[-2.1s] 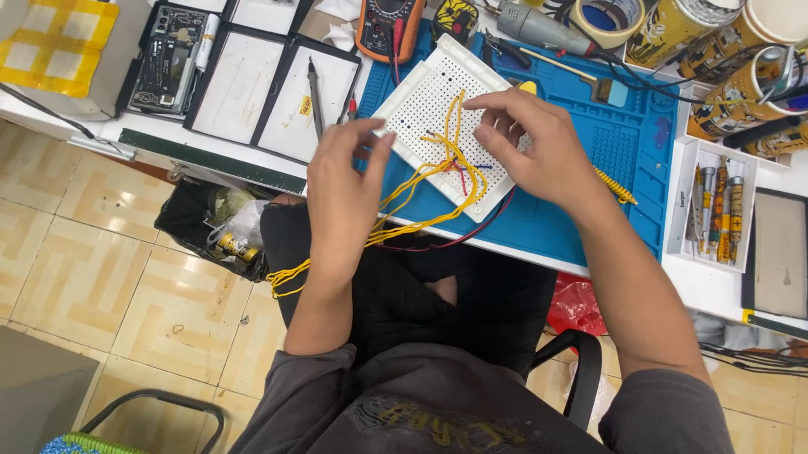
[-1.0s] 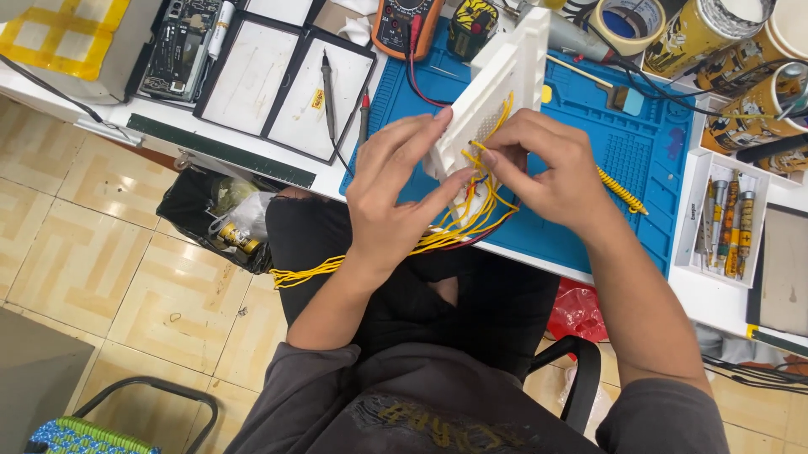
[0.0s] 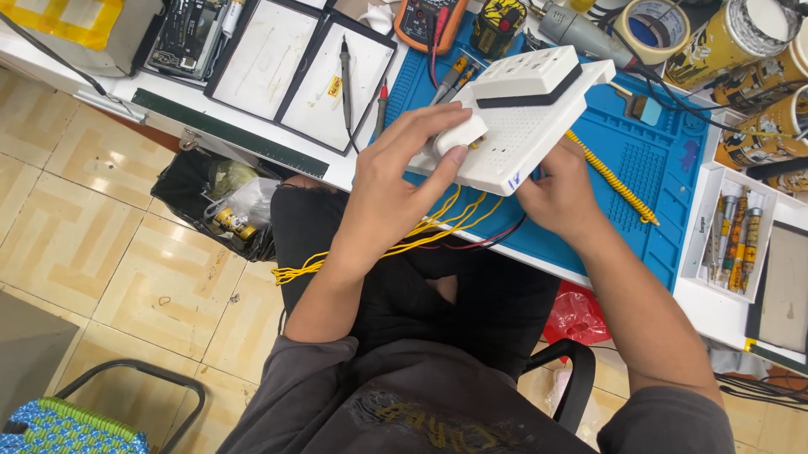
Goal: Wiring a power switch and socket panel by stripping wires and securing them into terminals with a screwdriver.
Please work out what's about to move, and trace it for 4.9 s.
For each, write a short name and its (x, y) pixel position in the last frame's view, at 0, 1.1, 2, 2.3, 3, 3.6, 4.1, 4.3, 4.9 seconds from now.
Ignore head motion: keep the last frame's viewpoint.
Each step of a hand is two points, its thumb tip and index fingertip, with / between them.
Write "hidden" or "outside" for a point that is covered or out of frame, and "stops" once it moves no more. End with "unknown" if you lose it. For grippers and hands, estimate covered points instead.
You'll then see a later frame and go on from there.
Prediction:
white perforated socket panel with yellow wires: (511, 126) (509, 130) (509, 134) (511, 137) (518, 154) (501, 178) stops
small white switch housing: (460, 134) (447, 132) (461, 118) (461, 120) (476, 127) (495, 140) (503, 145) (492, 152) (485, 156)
orange patterned precision screwdriver: (736, 235) (736, 235) (736, 235) (736, 235) (736, 235) (736, 235) (736, 235) (736, 235) (741, 219)
left hand: (461, 150)/(468, 115) (432, 115)/(454, 101) (454, 140)/(456, 120) (454, 139)/(450, 135) (456, 137)/(453, 136) (485, 162)/(481, 155) (494, 147)/(499, 146) (485, 149)/(482, 146) (478, 155)/(464, 150)
right hand: (494, 168)/(499, 127) (491, 150)/(491, 132) (492, 165)/(496, 128) (492, 166)/(497, 131) (534, 224)/(516, 218) (503, 158)/(498, 118) (519, 143)/(520, 126) (679, 133)/(667, 123) (720, 243)/(742, 234)

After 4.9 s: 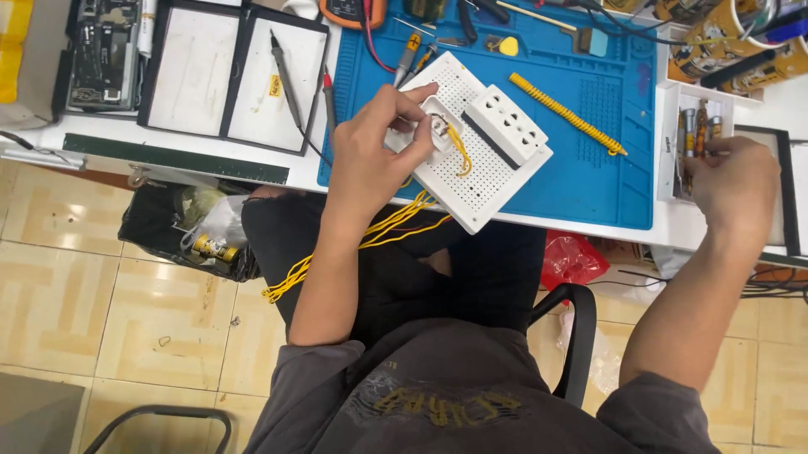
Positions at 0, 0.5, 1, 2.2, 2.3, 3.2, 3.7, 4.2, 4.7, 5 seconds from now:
orange patterned precision screwdriver: (702, 131) (689, 99) (525, 86) (495, 127) (500, 114) (490, 103) (507, 93) (521, 100) (516, 79) (532, 58)
right hand: (686, 160)/(706, 146) (665, 89)/(690, 77) (470, 106)/(498, 85) (454, 124)/(454, 84) (458, 124)/(467, 79) (452, 116)/(449, 105) (458, 111)/(462, 95) (461, 112)/(475, 88) (468, 100)/(489, 49) (509, 76)/(490, 78)

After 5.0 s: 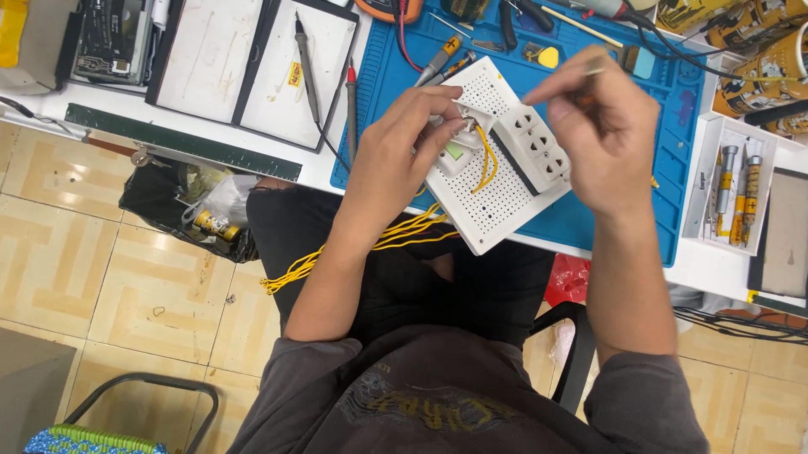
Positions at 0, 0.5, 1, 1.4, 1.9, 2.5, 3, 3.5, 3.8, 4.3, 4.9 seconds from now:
small white switch housing: (471, 124) (469, 118) (459, 110) (458, 113) (459, 113) (453, 119) (466, 132) (467, 127) (475, 124) (482, 121) (475, 124)
orange patterned precision screwdriver: (583, 83) (507, 117) (517, 124) (509, 141) (508, 145) (514, 133) (504, 134) (497, 130) (501, 114) (517, 103) (516, 108)
left hand: (457, 130)/(454, 120) (466, 136)/(466, 122) (458, 130)/(471, 90) (441, 128)/(458, 102) (442, 132)/(459, 90) (442, 135)/(453, 79) (454, 141)/(475, 88) (456, 133)/(452, 118) (468, 142)/(475, 129) (479, 139)/(473, 129) (470, 144)/(467, 136)
right hand: (553, 99)/(531, 98) (483, 124)/(487, 112) (497, 130)/(504, 121) (491, 142)/(496, 128) (490, 145)/(492, 132) (491, 130)/(496, 128) (483, 128)/(494, 121) (477, 135)/(490, 123) (481, 133)/(512, 107) (486, 132)/(493, 99) (486, 139)/(491, 104)

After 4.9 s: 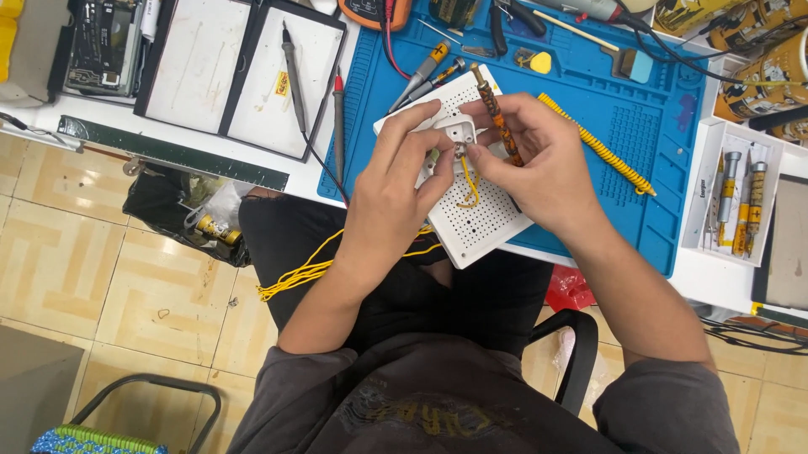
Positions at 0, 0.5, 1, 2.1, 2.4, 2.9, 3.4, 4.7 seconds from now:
orange patterned precision screwdriver: (499, 119) (500, 115) (504, 106) (500, 111) (497, 107) (496, 106) (488, 116) (481, 129)
right hand: (468, 149)/(473, 114) (471, 147)/(470, 113) (474, 137)/(471, 104) (472, 144)/(471, 106) (471, 144)/(466, 105) (473, 145)/(468, 110) (461, 153)/(456, 116) (462, 170)/(451, 121)

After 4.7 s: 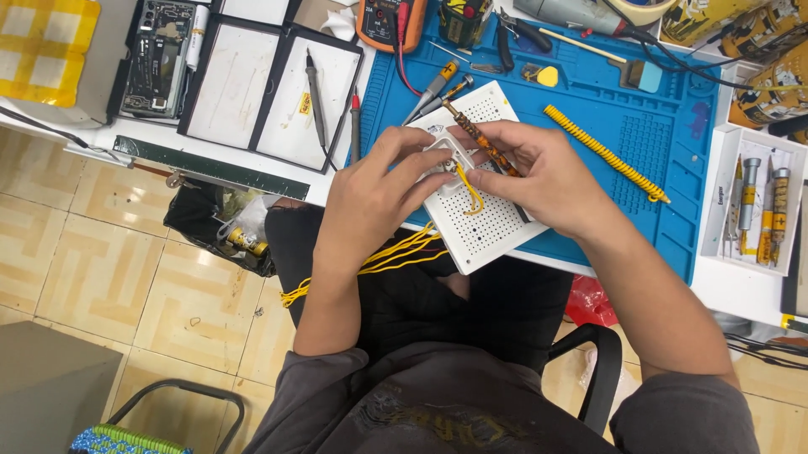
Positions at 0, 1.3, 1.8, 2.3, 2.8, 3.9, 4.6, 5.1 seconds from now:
small white switch housing: (447, 155) (448, 156) (450, 159) (447, 152) (451, 152) (468, 148) (467, 149) (460, 125)
orange patterned precision screwdriver: (484, 143) (481, 123) (484, 126) (484, 126) (485, 124) (494, 122) (493, 120) (507, 118)
left hand: (445, 177)/(449, 160) outside/(622, 422) (644, 440)/(651, 405) (437, 180)/(435, 154) (450, 179)/(449, 158) (456, 172)/(454, 159) (452, 171)/(457, 151) (450, 150)/(448, 142)
right hand: (466, 181)/(455, 136) (461, 163)/(458, 125) (462, 167)/(458, 128) (466, 165)/(464, 133) (468, 161)/(469, 130) (471, 155)/(477, 127) (471, 154)/(471, 128) (472, 145)/(481, 102)

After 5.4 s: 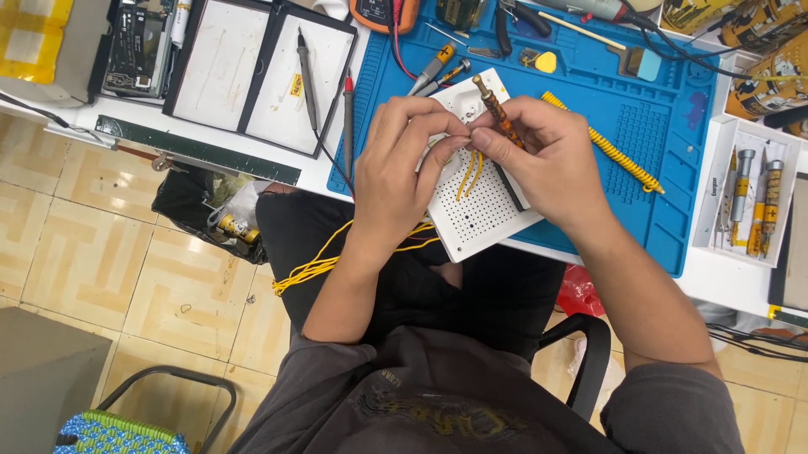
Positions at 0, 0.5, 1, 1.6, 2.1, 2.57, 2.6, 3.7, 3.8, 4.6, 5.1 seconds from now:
small white switch housing: (468, 113) (468, 110) (468, 110) (485, 106) (469, 110) (458, 116) (455, 116) (456, 122) (457, 124) (463, 128) (468, 127)
orange patterned precision screwdriver: (497, 113) (498, 115) (488, 138) (517, 98) (507, 106) (497, 114) (497, 114) (483, 130) (477, 133) stops
left hand: (457, 133)/(460, 132) (463, 147)/(472, 134) (457, 135)/(457, 133) (489, 138)/(473, 82) (472, 121)/(469, 73) (438, 123)/(439, 65) (435, 122)/(439, 65) (441, 134)/(453, 93) (446, 141)/(457, 95) (453, 144)/(462, 100) (458, 144)/(470, 103)
right hand: (476, 135)/(475, 125) (476, 138)/(471, 138) (471, 134)/(472, 133) (493, 123)/(495, 121) (491, 123)/(498, 116) (483, 135)/(488, 121) (481, 136)/(488, 120) (484, 135)/(490, 124) (484, 137)/(483, 122) (487, 129)/(483, 124) (492, 129)/(485, 126)

